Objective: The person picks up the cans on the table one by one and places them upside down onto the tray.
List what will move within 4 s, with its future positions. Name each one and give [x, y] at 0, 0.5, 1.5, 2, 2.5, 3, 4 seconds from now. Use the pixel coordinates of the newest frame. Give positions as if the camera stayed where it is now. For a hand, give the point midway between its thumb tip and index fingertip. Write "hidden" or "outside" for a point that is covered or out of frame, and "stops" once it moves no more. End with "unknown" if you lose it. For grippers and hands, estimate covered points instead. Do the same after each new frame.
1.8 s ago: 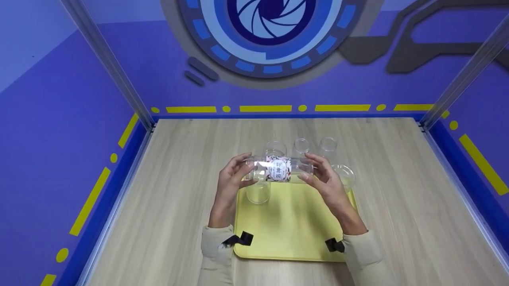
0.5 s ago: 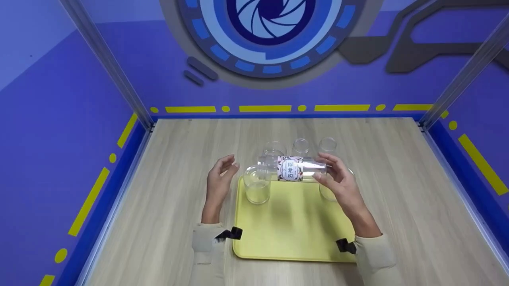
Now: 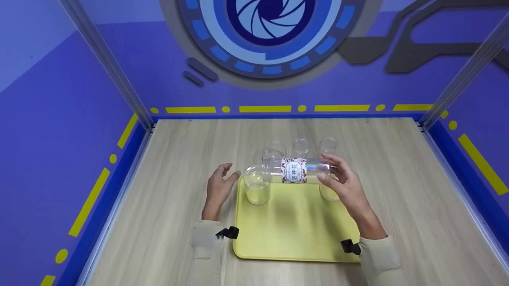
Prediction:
clear plastic can with patterned label: [296, 170] [301, 172] [310, 179] [316, 186] [320, 191] [322, 200] [336, 213]
left hand: [238, 170] [241, 175] [241, 183] [241, 186] [242, 187] [242, 188] [242, 192]
right hand: [323, 169] [327, 170] [332, 173] [333, 180] [332, 184] [328, 192] [337, 205]

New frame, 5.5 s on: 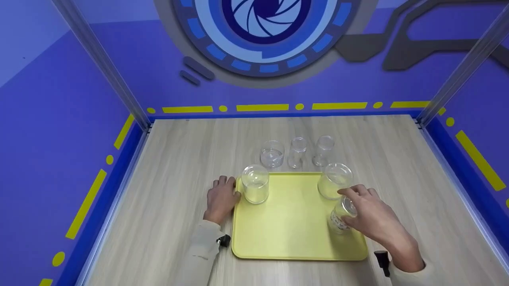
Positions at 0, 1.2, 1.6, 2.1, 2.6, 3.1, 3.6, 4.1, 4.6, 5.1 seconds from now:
right hand: [342, 209] [345, 180] [346, 168] [348, 160] [345, 152] [340, 145] [336, 142] [334, 138] [328, 138] [325, 141]

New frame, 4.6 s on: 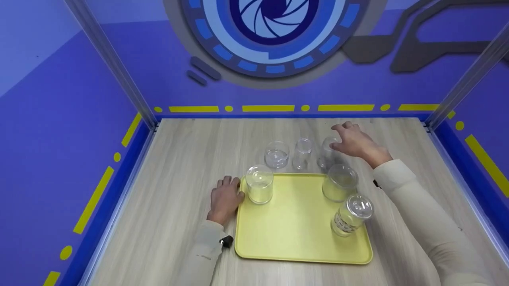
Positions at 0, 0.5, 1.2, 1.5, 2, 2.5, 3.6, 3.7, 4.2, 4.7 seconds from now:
slim clear plastic can: [328, 153] [328, 153] [327, 153] [327, 154] [327, 154] [328, 153] [332, 148] [332, 147] [333, 143] [335, 142]
right hand: [333, 140] [330, 142] [326, 147] [326, 148] [327, 148] [329, 148] [338, 142] [338, 141] [340, 140] [344, 140]

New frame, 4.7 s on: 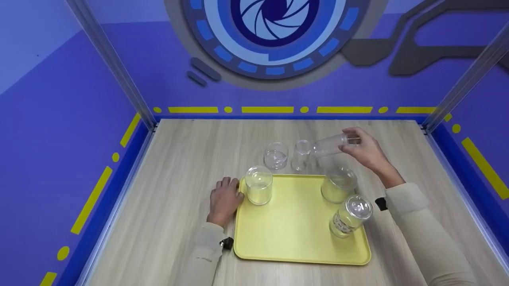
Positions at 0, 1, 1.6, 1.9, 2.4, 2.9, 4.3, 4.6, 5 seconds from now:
slim clear plastic can: [335, 144] [335, 145] [336, 146] [336, 147] [333, 151] [330, 155] [323, 165] stops
left hand: [243, 190] [243, 190] [243, 191] [243, 190] [243, 191] [243, 191] [236, 174] [241, 166] [258, 164]
right hand: [343, 142] [348, 143] [350, 143] [350, 145] [349, 149] [346, 154] [340, 164] stops

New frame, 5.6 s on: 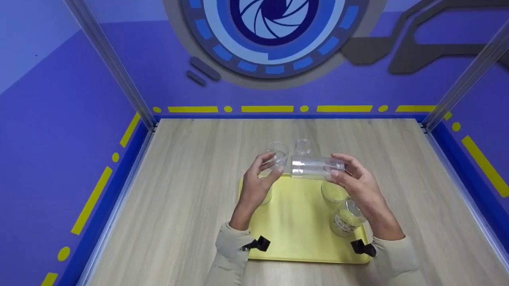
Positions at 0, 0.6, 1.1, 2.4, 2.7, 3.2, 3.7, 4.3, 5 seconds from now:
slim clear plastic can: [317, 168] [313, 171] [310, 173] [296, 176] [287, 181] [278, 185] [269, 190] [263, 196] [258, 204]
left hand: [282, 163] [295, 167] [296, 169] [284, 172] [281, 175] [275, 179] [269, 184] [265, 188] [263, 197]
right hand: [335, 167] [331, 169] [328, 171] [337, 170] [344, 168] [357, 164] [369, 163] [372, 168] [369, 178]

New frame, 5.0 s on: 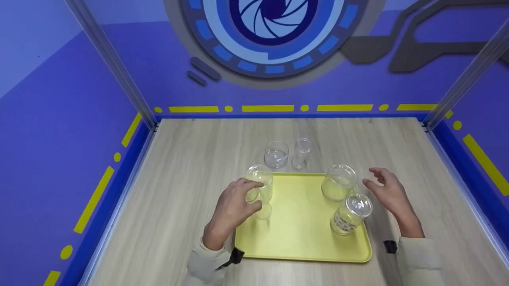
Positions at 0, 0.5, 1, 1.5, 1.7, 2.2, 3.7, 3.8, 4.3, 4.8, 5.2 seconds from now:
slim clear plastic can: [258, 203] [256, 209] [256, 212] [257, 213] [257, 213] [258, 214] stops
left hand: [263, 196] [262, 202] [263, 205] [264, 206] [264, 206] [265, 207] [268, 211] [269, 211] [269, 214] [269, 218] [273, 212]
right hand: [369, 177] [365, 186] [360, 192] [358, 196] stops

